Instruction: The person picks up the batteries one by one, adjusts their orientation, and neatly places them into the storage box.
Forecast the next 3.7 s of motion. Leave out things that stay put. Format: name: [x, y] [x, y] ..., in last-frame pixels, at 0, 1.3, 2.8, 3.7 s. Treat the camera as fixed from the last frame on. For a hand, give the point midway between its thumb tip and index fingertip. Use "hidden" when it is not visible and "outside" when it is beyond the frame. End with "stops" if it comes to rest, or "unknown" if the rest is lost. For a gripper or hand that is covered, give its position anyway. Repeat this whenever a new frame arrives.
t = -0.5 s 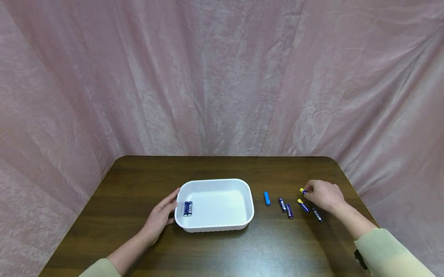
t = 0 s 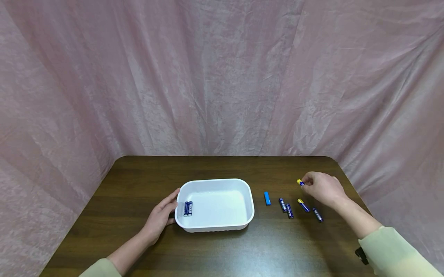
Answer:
blue battery with yellow tip: [302, 184] [274, 177] [228, 185] hidden
right hand: [299, 185] [270, 176] [226, 185] unknown

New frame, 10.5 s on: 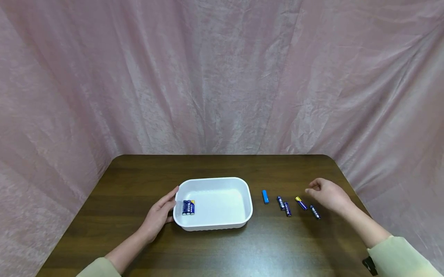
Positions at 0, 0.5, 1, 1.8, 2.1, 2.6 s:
right hand: [304, 189] [311, 200] [312, 208] [312, 211] [313, 211] [315, 207]

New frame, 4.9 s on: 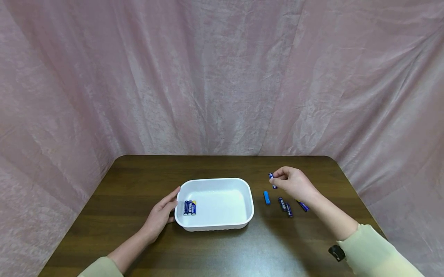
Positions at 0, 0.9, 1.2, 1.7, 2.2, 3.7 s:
dark blue battery with white lettering: [273, 181] [243, 184] [231, 186] [218, 190] [209, 196] [199, 206]
right hand: [269, 179] [240, 182] [228, 185] [215, 189] [207, 195] [198, 206]

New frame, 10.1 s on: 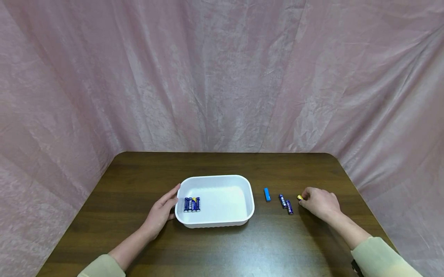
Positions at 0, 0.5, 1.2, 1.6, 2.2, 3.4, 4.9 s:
blue battery with yellow tip: [302, 200] [304, 196] [293, 190] [283, 186] [262, 181] [231, 181] [206, 197]
right hand: [299, 200] [299, 196] [288, 189] [278, 184] [259, 180] [228, 179] [203, 198]

